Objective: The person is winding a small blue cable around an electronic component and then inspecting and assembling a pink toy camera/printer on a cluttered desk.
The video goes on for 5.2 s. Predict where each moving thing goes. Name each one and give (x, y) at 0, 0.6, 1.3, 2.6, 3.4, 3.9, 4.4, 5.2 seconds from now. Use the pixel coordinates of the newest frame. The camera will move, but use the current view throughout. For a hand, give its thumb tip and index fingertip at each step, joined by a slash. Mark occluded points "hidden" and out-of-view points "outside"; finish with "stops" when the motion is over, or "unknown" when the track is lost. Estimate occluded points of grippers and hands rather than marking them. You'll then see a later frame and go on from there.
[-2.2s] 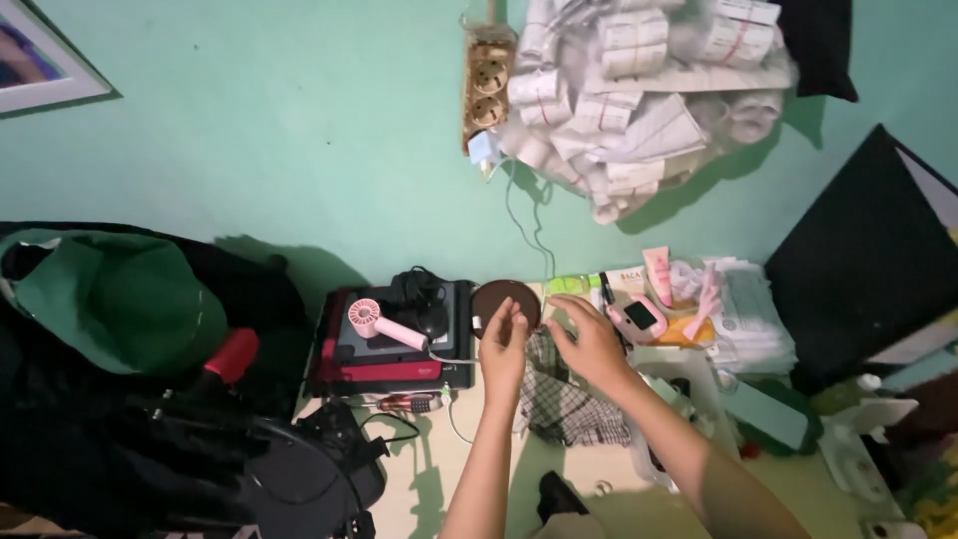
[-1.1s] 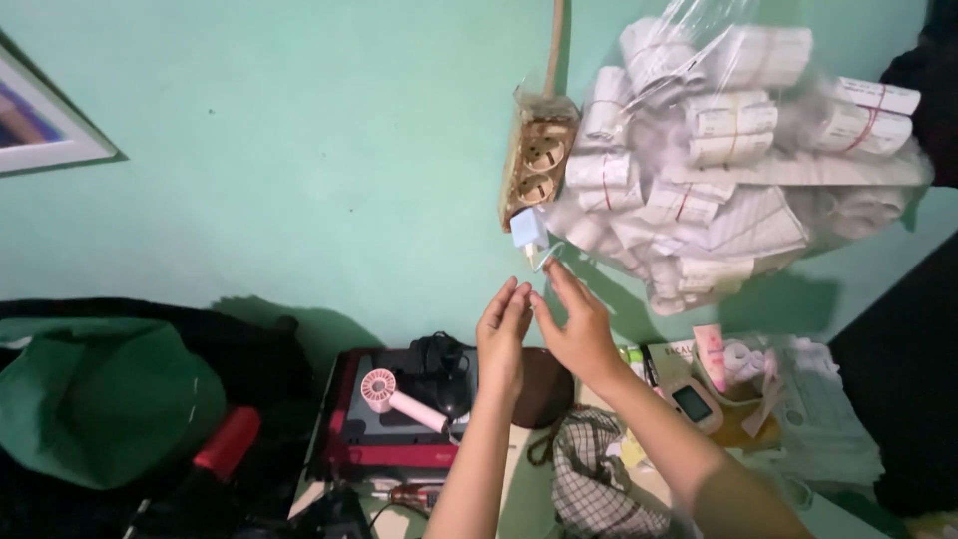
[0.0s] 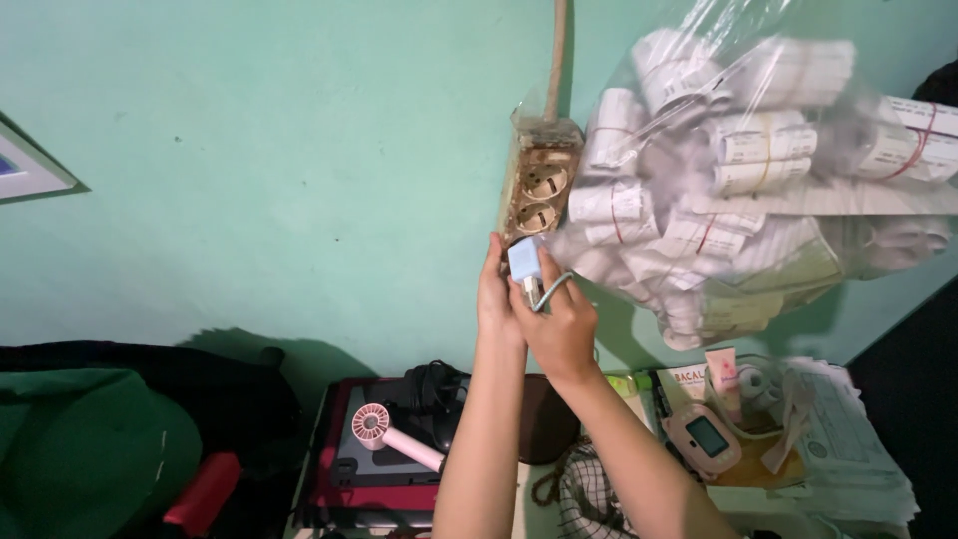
light blue charger with cable: (524, 259) (526, 265) (536, 304) (530, 500) outside (573, 532) (573, 520) outside
checkered cloth: (596, 497) (596, 497) (596, 497) (596, 497) (596, 497) (605, 505) (612, 511) outside
left hand: (498, 229)/(521, 243) (496, 229)/(530, 240) (491, 259)/(515, 266) (552, 533)/(527, 484) outside outside/(581, 527) (591, 538)/(577, 510) outside/(587, 533)
right hand: (513, 279)/(541, 252) (517, 287)/(543, 262) (528, 323)/(554, 295) outside/(647, 519) (653, 522)/(639, 505) (636, 497)/(627, 484) (621, 476)/(621, 469) (681, 520)/outside

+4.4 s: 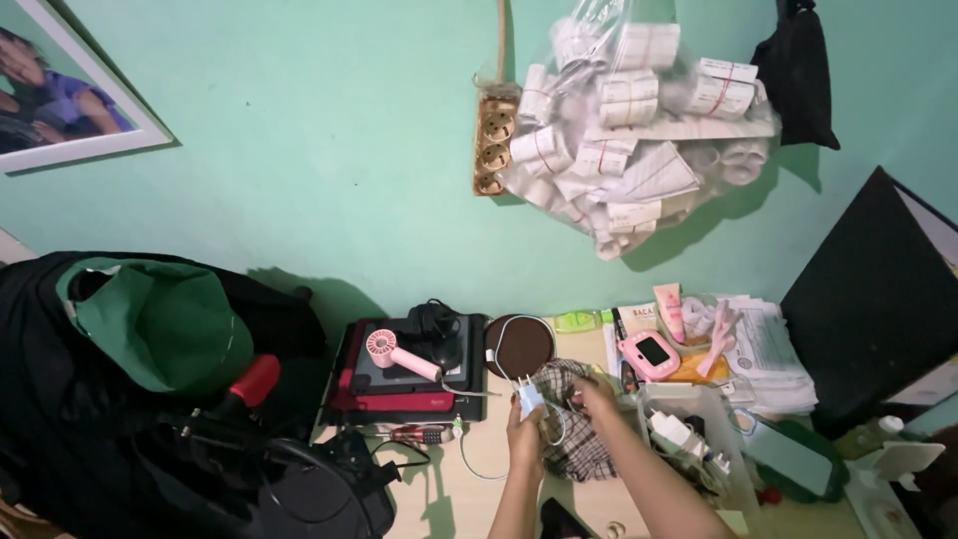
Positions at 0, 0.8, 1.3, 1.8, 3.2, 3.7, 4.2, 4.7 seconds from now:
light blue charger with cable: (530, 398) (536, 407) (565, 420) (572, 426) (589, 448) (594, 449) (585, 442) (591, 439)
checkered cloth: (576, 422) (594, 430) (609, 459) (620, 482) (615, 476) (620, 469) stops
left hand: (541, 407)/(533, 392) (525, 404)/(532, 389) (548, 421)/(554, 392) (549, 420)/(575, 420) (567, 435)/(574, 452) (569, 434)/(580, 453) (562, 430)/(573, 450) (568, 428)/(583, 446)
right hand: (574, 378)/(576, 375) (601, 379)/(608, 396) (601, 414)/(596, 406) (620, 432)/(613, 421) (628, 438)/(589, 420) (646, 430)/(611, 411) (645, 434)/(612, 419) (638, 443)/(619, 427)

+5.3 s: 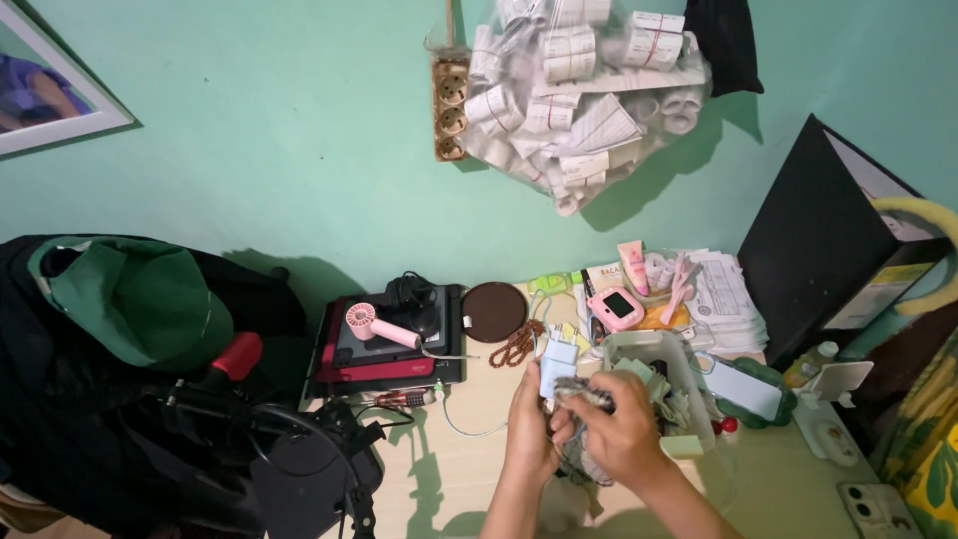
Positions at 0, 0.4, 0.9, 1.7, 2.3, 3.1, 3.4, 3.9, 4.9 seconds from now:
left hand: (536, 365)/(563, 362) (536, 363)/(568, 368) (534, 364)/(563, 363) (516, 370)/(555, 339) (527, 372)/(560, 345) (536, 362)/(567, 356) (537, 365)/(573, 373) (533, 365)/(564, 368) (544, 368)/(566, 365)
right hand: (583, 401)/(570, 392) (572, 405)/(561, 397) (596, 383)/(571, 372) (581, 403)/(561, 396) (577, 399)/(564, 391) (585, 408)/(569, 404) (594, 388)/(581, 375) (581, 396)/(565, 386) (605, 384)/(580, 375)

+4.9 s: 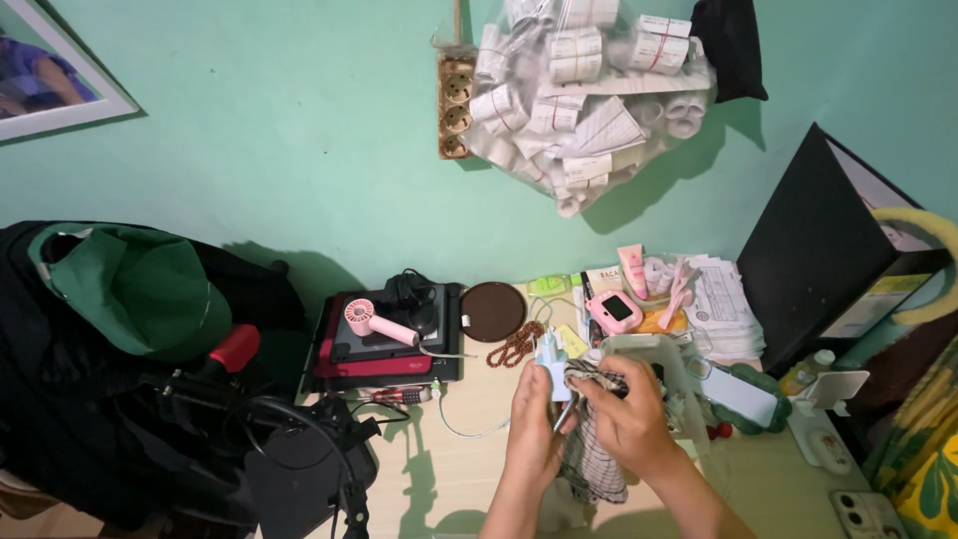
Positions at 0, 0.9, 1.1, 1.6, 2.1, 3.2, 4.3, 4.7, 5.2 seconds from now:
light blue charger with cable: (554, 370) (553, 362) (549, 368) (555, 364) (558, 372) (540, 362) (550, 376) (547, 376) (569, 390)
checkered cloth: (594, 433) (583, 426) (587, 432) (579, 428) (598, 431) (576, 438) (592, 427) (587, 434) (596, 429)
left hand: (541, 367)/(563, 365) (532, 363)/(568, 359) (528, 364)/(563, 352) (534, 364)/(572, 362) (539, 366)/(572, 365) (543, 371)/(562, 347) (537, 373)/(565, 371) (530, 371)/(564, 380) (584, 394)/(576, 372)
right hand: (602, 385)/(578, 376) (579, 401)/(562, 394) (587, 396)/(571, 389) (584, 404)/(559, 399) (594, 389)/(579, 380) (586, 408)/(561, 402) (603, 383)/(578, 369) (594, 404)/(574, 400) (616, 380)/(589, 374)

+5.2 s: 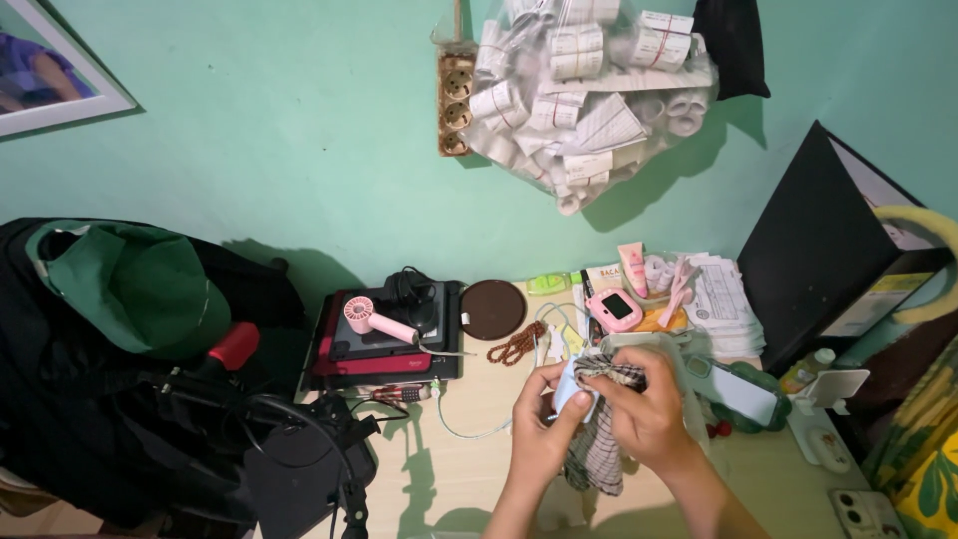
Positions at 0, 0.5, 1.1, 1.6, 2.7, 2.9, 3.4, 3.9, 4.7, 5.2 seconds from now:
light blue charger with cable: (570, 389) (568, 382) (569, 393) (571, 391) (576, 389) (573, 389) (577, 392) (573, 389) (561, 383) (550, 373)
left hand: (585, 393)/(577, 371) (579, 393)/(570, 365) (588, 400)/(568, 369) (587, 400)/(572, 369) (595, 401)/(568, 370) (592, 400)/(564, 369) (583, 406)/(564, 385) (567, 400)/(563, 387) (581, 399)/(551, 367) (543, 383)/(559, 363)
right hand: (617, 379)/(591, 373) (630, 383)/(602, 380) (608, 377)/(589, 374) (618, 375)/(596, 371) (630, 368)/(604, 354) (623, 376)/(606, 360) (638, 399)/(621, 399) (635, 397)/(621, 393) (607, 392)/(596, 390) (604, 390)/(584, 377)

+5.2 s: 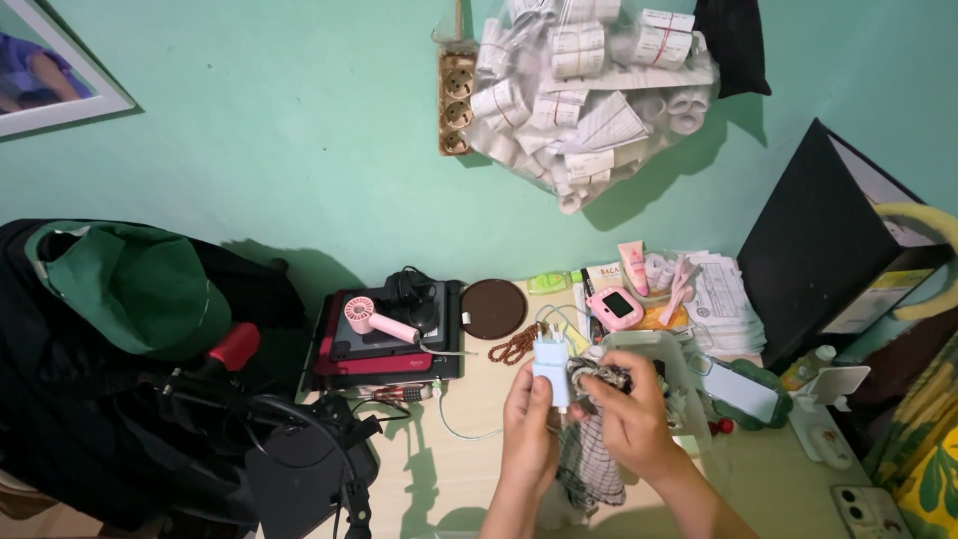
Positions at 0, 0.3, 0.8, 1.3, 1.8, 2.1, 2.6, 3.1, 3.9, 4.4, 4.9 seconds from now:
light blue charger with cable: (551, 370) (540, 366) (549, 367) (559, 366) (557, 366) (553, 368) (542, 377) (535, 379) (544, 368) (535, 368) (515, 361)
left hand: (544, 380)/(560, 360) (522, 368)/(551, 359) (531, 368)/(562, 373) (578, 390)/(560, 342) (553, 381)/(558, 343) (542, 370)/(570, 362) (563, 391)/(561, 346) (547, 389)/(541, 352) (522, 366)/(552, 354) (516, 366)/(539, 354) (533, 371)/(498, 344)
right hand: (605, 386)/(585, 374) (596, 402)/(572, 400) (591, 395)/(568, 392) (609, 377)/(584, 368) (607, 384)/(586, 377) (598, 384)/(580, 375) (599, 382)/(576, 369) (587, 403)/(568, 394) (590, 401)/(561, 397) (591, 380)/(574, 358) (586, 366)/(593, 354)

